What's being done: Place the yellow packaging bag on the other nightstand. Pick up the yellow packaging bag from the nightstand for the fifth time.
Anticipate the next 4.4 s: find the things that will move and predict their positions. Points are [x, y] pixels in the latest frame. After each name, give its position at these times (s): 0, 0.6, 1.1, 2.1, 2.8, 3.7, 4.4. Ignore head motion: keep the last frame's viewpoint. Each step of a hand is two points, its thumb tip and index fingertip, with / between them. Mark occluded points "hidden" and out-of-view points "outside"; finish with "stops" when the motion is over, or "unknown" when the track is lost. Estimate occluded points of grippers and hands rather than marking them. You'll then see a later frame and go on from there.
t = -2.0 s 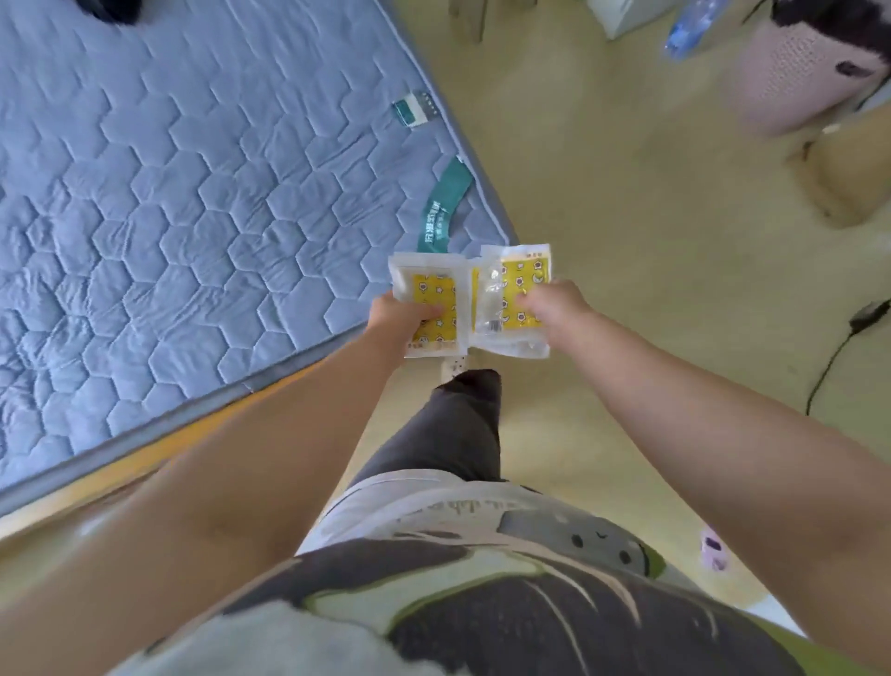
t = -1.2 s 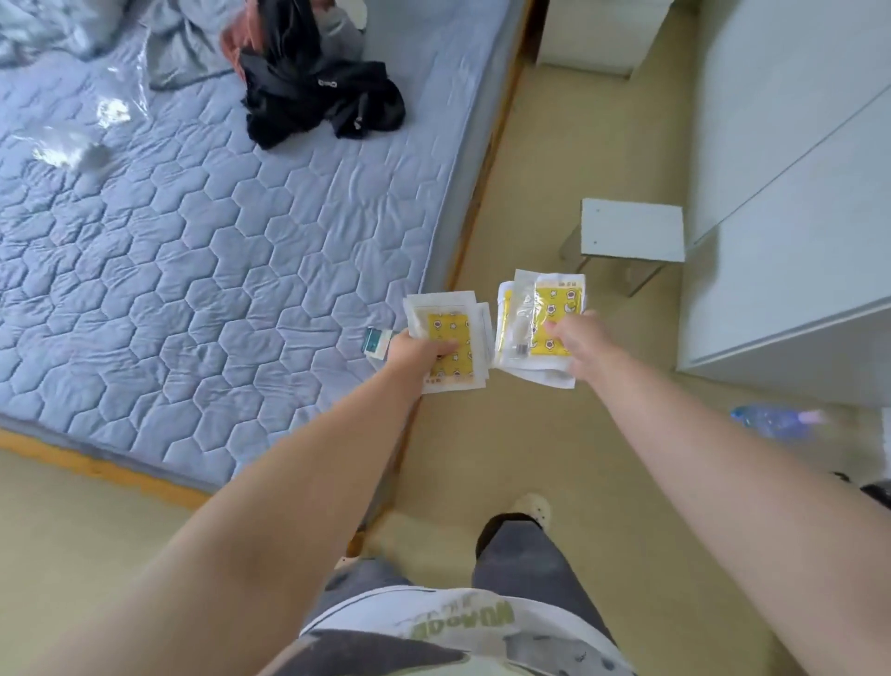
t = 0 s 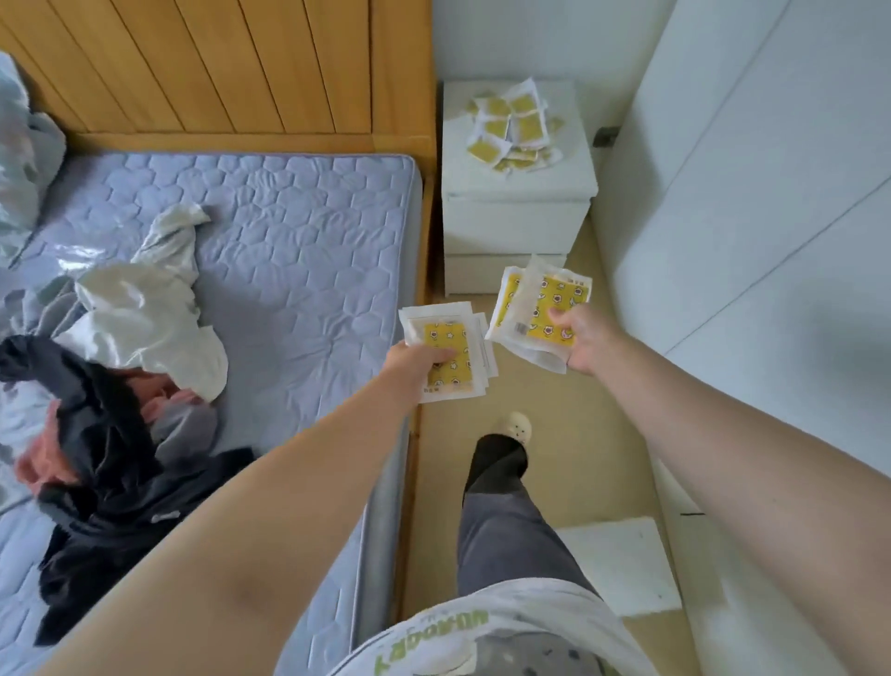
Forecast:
bunch of yellow and white packets: [447, 351] [485, 155] [502, 122] [515, 131] [524, 82] hidden hidden
bunch of yellow and white packets: [543, 312] [552, 139] [562, 133] [568, 139] [571, 54] hidden hidden
left hand: [460, 352]/[442, 342] [495, 146]/[482, 151] [504, 114]/[481, 105] [521, 126]/[512, 107] [526, 78]/[511, 46] outside unknown
right hand: [539, 316]/[540, 306] [548, 136]/[548, 138] [562, 126]/[567, 139] [557, 140]/[580, 138] [552, 77]/[559, 63] outside unknown

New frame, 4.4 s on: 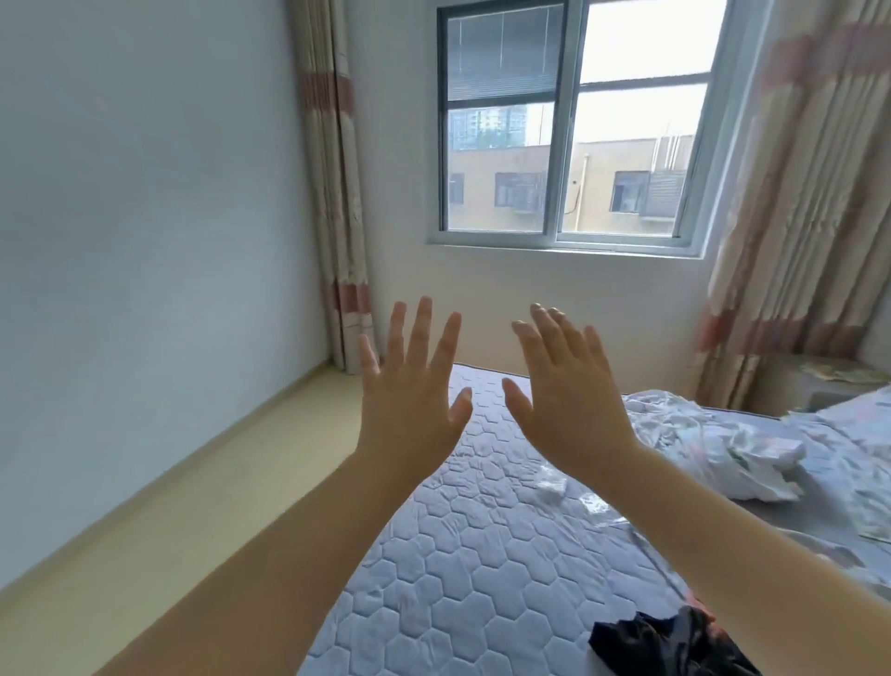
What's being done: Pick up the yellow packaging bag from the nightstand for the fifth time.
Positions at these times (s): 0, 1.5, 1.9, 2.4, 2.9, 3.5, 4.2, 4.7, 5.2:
left hand: [468, 387]/[449, 317] [120, 284]/[122, 255] [203, 277]/[207, 253] [300, 249]/[303, 231] [357, 239]/[361, 225] [444, 235]/[451, 225] [537, 241]/[547, 231] [622, 251]/[634, 241] [711, 271]/[726, 262]
right hand: [509, 382]/[526, 332] [135, 275]/[149, 257] [210, 267]/[218, 250] [309, 253]/[317, 239] [360, 238]/[367, 230] [448, 235]/[458, 230] [536, 234]/[547, 233] [619, 245]/[633, 247] [712, 268]/[727, 263]

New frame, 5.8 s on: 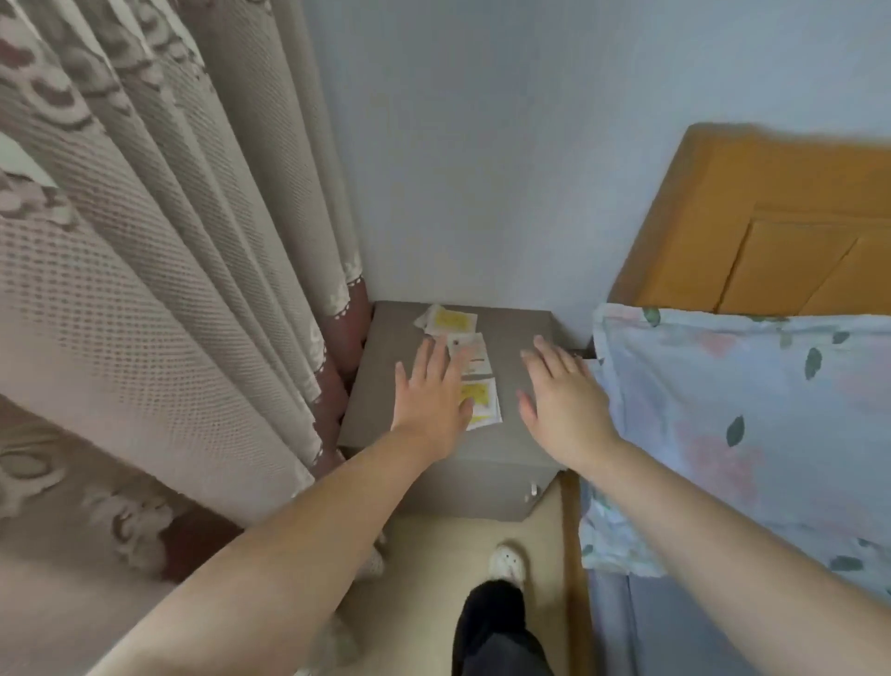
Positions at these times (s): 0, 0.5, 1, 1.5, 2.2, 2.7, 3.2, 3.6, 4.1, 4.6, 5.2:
bunch of yellow and white packets: [473, 399] [473, 399] [426, 348] [426, 353] [421, 348] [429, 345] [429, 339] [402, 319] [398, 322] stops
bunch of yellow and white packets: [450, 321] [450, 321] [450, 321] [450, 321] [450, 321] [450, 321] [450, 321] [450, 321] [443, 319] [429, 325] [428, 327]
left hand: [466, 391]/[457, 338] [435, 400]/[429, 372] [438, 399]/[434, 382] [431, 405]/[420, 386] [418, 406]/[424, 393] [437, 397]/[440, 383] [438, 389]/[435, 378] [407, 372]/[401, 366] stops
right hand: [522, 395]/[530, 359] [465, 393]/[468, 365] [474, 419]/[474, 399] [484, 412]/[487, 388] [490, 409]/[495, 404] [462, 390]/[456, 380] [445, 383]/[444, 380] [452, 331]/[459, 317] [455, 315]/[458, 313] [431, 322]/[442, 313] [426, 328]/[443, 308]

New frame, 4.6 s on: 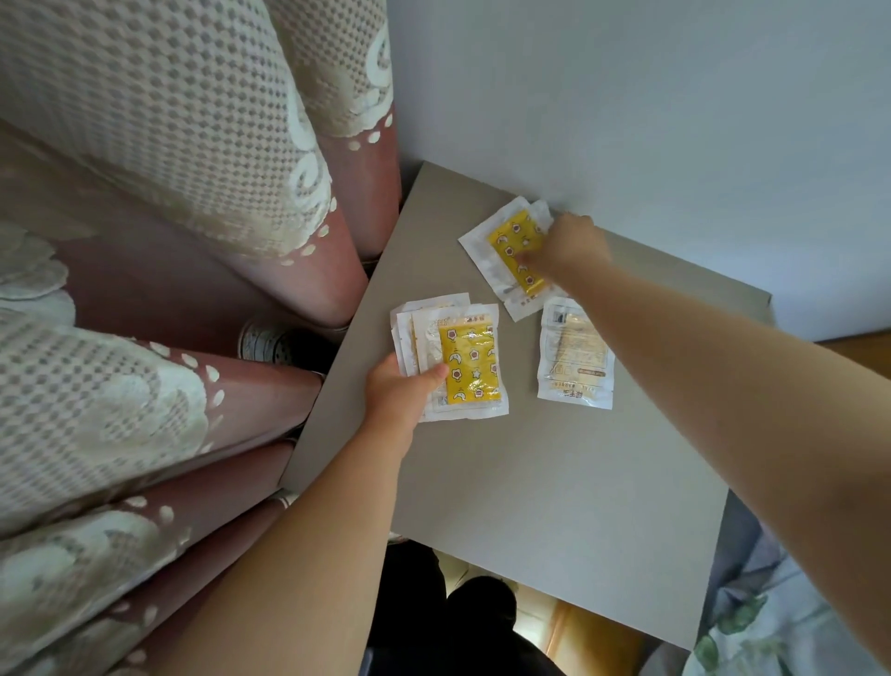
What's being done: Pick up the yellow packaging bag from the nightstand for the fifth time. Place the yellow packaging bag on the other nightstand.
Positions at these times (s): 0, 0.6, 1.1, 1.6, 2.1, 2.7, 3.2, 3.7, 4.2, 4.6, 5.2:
bunch of yellow and white packets: [457, 360] [455, 360] [456, 360] [456, 359] [456, 359] [463, 375] [517, 543] outside outside hidden hidden
bunch of yellow and white packets: [517, 252] [512, 253] [480, 241] [609, 299] [577, 357] [585, 397] [644, 536] outside outside hidden hidden
left hand: [448, 369]/[440, 349] [448, 369]/[438, 349] [447, 367]/[438, 348] [448, 365]/[439, 346] [446, 366]/[436, 345] [461, 379]/[446, 359] [533, 565]/[524, 512] outside outside unknown
right hand: [521, 252]/[550, 232] [508, 260]/[555, 221] [506, 243]/[505, 226] [596, 307]/[601, 297] [570, 353]/[590, 350] [577, 407]/[574, 391] [626, 551]/[629, 528] outside outside unknown

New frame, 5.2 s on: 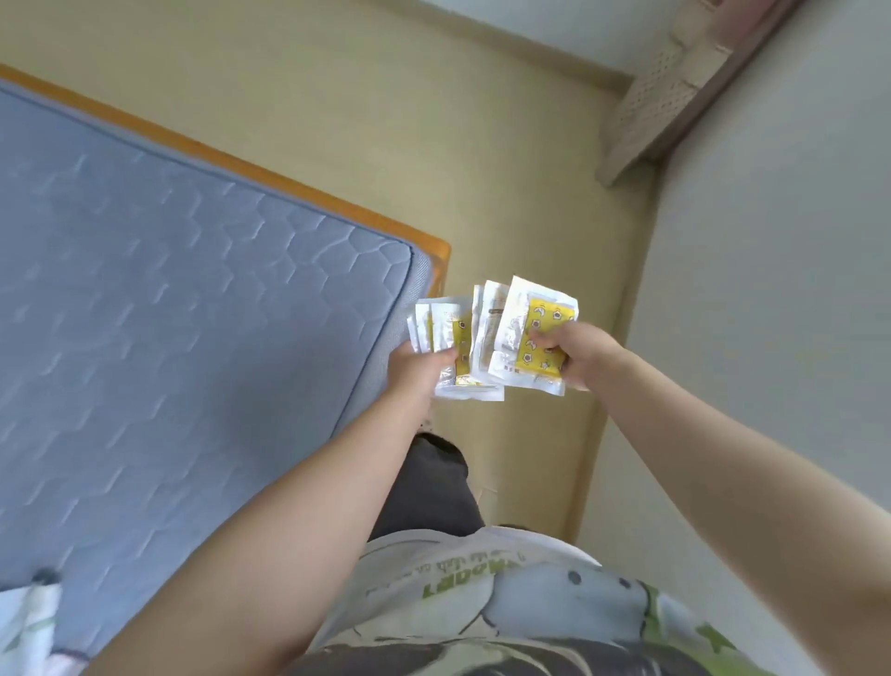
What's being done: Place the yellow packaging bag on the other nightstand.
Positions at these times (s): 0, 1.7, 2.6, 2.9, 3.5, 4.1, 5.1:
bunch of yellow and white packets: [448, 344] outside outside outside outside outside outside
bunch of yellow and white packets: [530, 334] outside outside outside outside outside outside
left hand: [458, 351]/[444, 341] outside outside outside outside outside outside
right hand: [529, 344]/[527, 334] outside outside outside outside outside outside

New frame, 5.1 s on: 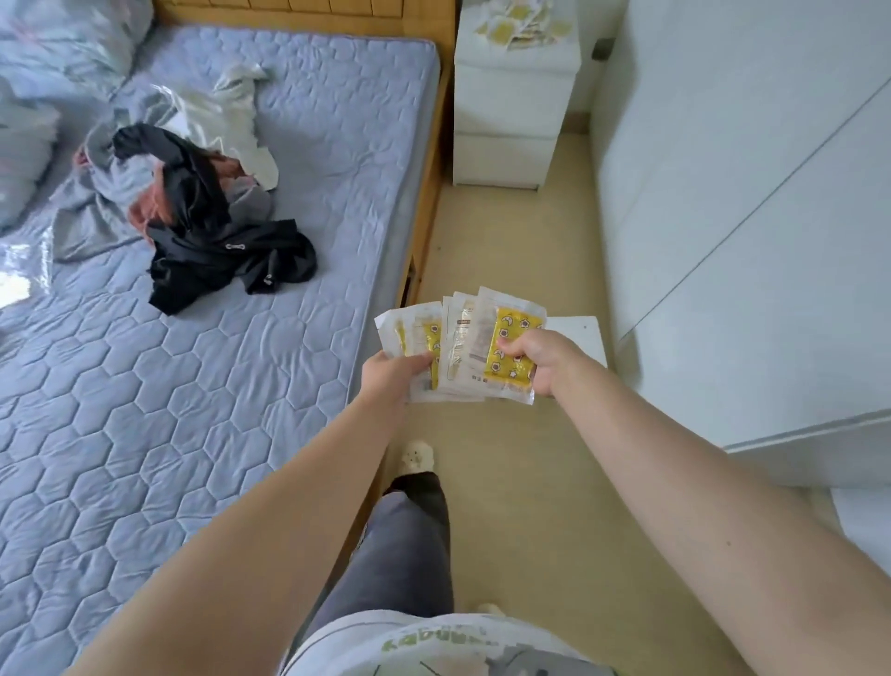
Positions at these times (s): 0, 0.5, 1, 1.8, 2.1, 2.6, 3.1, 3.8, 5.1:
bunch of yellow and white packets: [416, 348] [393, 109] [472, 10] outside outside [517, 4] [509, 10] [507, 17] [507, 17]
bunch of yellow and white packets: [498, 344] [457, 114] [516, 21] [556, 1] [551, 8] [538, 8] stops
left hand: [433, 356]/[421, 349] [411, 129]/[401, 123] [482, 33]/[475, 26] [511, 1]/[501, 7] [508, 5]/outside [513, 7]/[502, 4] [510, 10]/[499, 4] [509, 15]/[505, 10] [532, 39]/[533, 28]
right hand: [490, 351]/[491, 341] [453, 134]/[458, 134] [512, 37]/[514, 40] [551, 13]/[557, 24] [551, 20]/[560, 22] [528, 23]/[549, 16] [541, 22]/[557, 20] [549, 15]/[557, 18] [551, 47]/[563, 39]

